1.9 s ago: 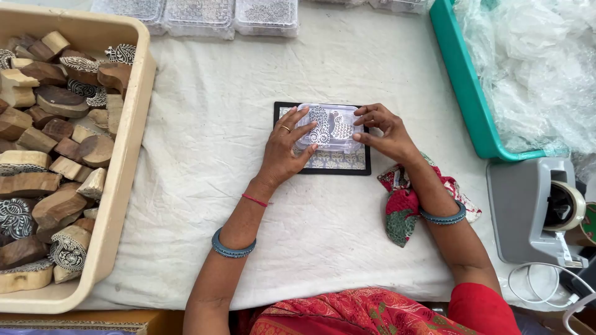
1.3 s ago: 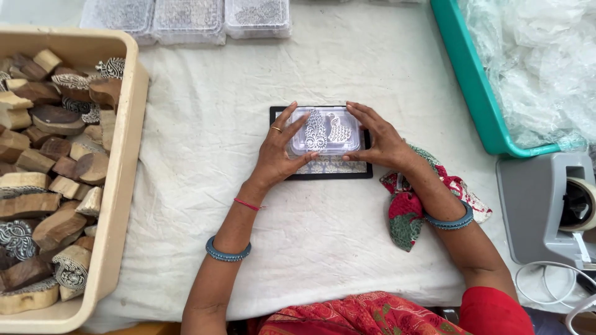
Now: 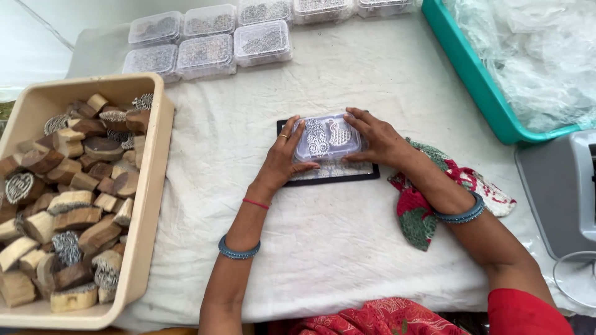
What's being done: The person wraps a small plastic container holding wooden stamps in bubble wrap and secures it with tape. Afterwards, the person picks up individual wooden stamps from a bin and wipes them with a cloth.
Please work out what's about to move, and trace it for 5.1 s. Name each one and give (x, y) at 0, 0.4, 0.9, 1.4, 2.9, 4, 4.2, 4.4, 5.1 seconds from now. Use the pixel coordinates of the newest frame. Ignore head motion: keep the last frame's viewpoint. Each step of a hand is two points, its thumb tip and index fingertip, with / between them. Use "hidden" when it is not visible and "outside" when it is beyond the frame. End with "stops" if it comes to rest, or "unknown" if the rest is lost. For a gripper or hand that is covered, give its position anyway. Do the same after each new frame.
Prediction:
left hand: (320, 169)/(306, 120) (323, 173)/(308, 121) (322, 170)/(310, 125) (322, 169)/(315, 127) (296, 135)/(298, 115) stops
right hand: (347, 163)/(344, 115) (348, 166)/(342, 112) (348, 164)/(342, 116) (349, 164)/(343, 117) (362, 127)/(370, 97) (583, 28)/outside outside outside outside

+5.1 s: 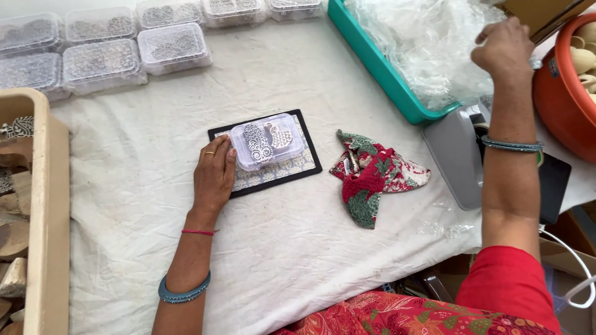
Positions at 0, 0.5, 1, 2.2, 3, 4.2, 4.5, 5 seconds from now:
sheet of clear bubble wrap: hidden (433, 21) (431, 10) (253, 142) (242, 145) (259, 149) (268, 120) (268, 112)
left hand: (233, 149)/(230, 140) (234, 152)/(231, 142) (237, 144)/(225, 128) (204, 150)/(195, 129) (197, 154)/(200, 150) (196, 119)/(201, 119) (194, 119)/(169, 107) (229, 152)/(203, 126)
right hand: (485, 56)/(482, 41) (420, 34)/(408, 18) outside (295, 118)/(288, 109) (261, 150)/(262, 108) (283, 96)/(283, 100) (312, 60)/(311, 69) (318, 61)/(318, 66)

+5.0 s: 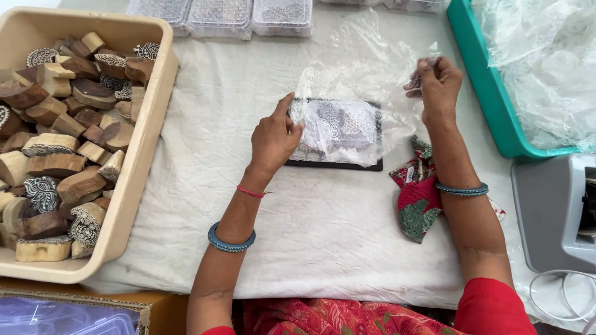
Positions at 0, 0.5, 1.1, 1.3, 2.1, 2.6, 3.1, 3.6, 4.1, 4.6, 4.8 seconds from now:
sheet of clear bubble wrap: (354, 98) (341, 105) (330, 99) (325, 100) (353, 99) (383, 139) (344, 139) (339, 129) (330, 130) stops
left hand: (305, 126)/(290, 94) (292, 114)/(291, 90) (273, 112)/(282, 95) (269, 110)/(277, 98) (323, 120)/(326, 112) (281, 126)/(287, 107) (273, 96)/(277, 97) (277, 98)/(283, 100) (272, 112)/(264, 99) (273, 122)/(266, 103) (268, 115)/(268, 103)
right hand: (425, 57)/(423, 62) (331, 169)/(329, 133) (359, 131)/(359, 128) (372, 110)/(370, 108) (386, 126)/(392, 91) (501, 98)/(503, 102) (394, 84)/(398, 71) (347, 116)/(345, 94) (335, 151)/(341, 98) stops

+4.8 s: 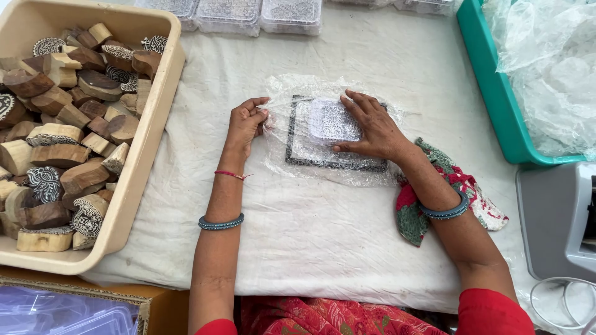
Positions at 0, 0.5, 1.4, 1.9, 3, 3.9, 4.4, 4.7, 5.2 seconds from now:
left hand: (269, 112)/(270, 100) (349, 144)/(343, 106) (330, 154)/(329, 106) (321, 157)/(331, 110) (320, 156)/(331, 111) (330, 154)/(328, 112) (330, 155)/(328, 118) stops
right hand: (334, 153)/(343, 97) (338, 149)/(345, 98) (358, 160)/(372, 104) (364, 158)/(369, 106) (363, 161)/(367, 114) (347, 157)/(352, 113) (353, 156)/(349, 129) (365, 144)/(369, 125) (364, 142)/(360, 130)

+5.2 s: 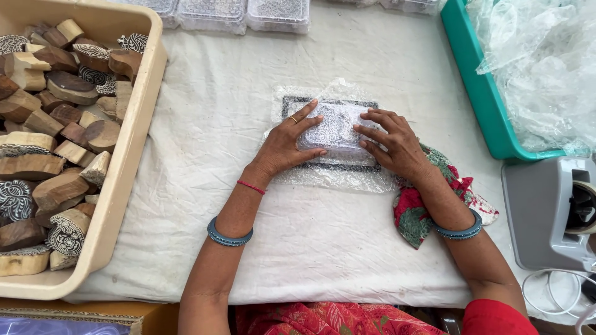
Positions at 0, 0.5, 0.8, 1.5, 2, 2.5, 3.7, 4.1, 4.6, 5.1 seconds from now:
clear plastic container holding wooden stamps: (335, 129) (336, 129) (337, 127) (342, 133) (345, 121) (348, 120) (338, 128) (342, 123) stops
sheet of clear bubble wrap: (333, 135) (334, 136) (334, 132) (342, 139) (347, 121) (355, 107) (328, 128) (333, 127) (335, 126) (337, 124)
left hand: (326, 157)/(324, 121) (326, 157)/(324, 121) (327, 155)/(323, 120) (323, 128)/(307, 99) (289, 122)/(287, 106) (320, 116)/(317, 95) (330, 167)/(355, 110) (321, 149)/(331, 124) (336, 131)/(330, 126) (337, 124)/(318, 129)
right hand: (360, 144)/(356, 131) (359, 143)/(355, 134) (356, 145)/(358, 121) (380, 122)/(381, 118) (400, 107)/(400, 107) (413, 82)/(426, 56) (353, 134)/(346, 126) (395, 146)/(398, 124) (362, 152)/(368, 109) (358, 128)/(368, 127)

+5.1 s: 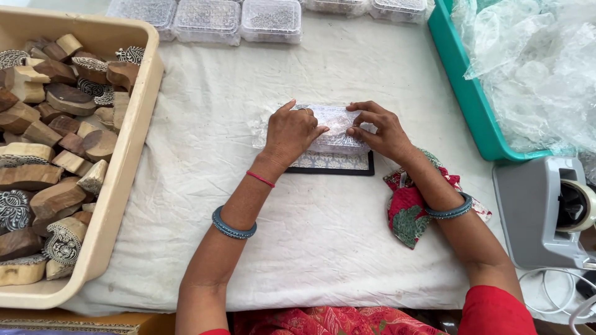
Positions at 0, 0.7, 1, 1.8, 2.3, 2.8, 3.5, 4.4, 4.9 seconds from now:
left hand: (327, 130)/(308, 134) (333, 138)/(326, 111) (326, 126)/(321, 99) (339, 144)/(333, 119) (322, 127)/(321, 104) (323, 124)/(320, 105) (304, 107)/(307, 101) (324, 125)/(324, 107) (315, 117)/(320, 104)
right hand: (347, 133)/(356, 132) (346, 130)/(356, 130) (345, 128)/(357, 128) (349, 126)/(355, 120) (352, 122)/(355, 118) (346, 132)/(354, 111) (354, 118)/(353, 114) (355, 119)/(354, 111) (329, 132)/(334, 109)

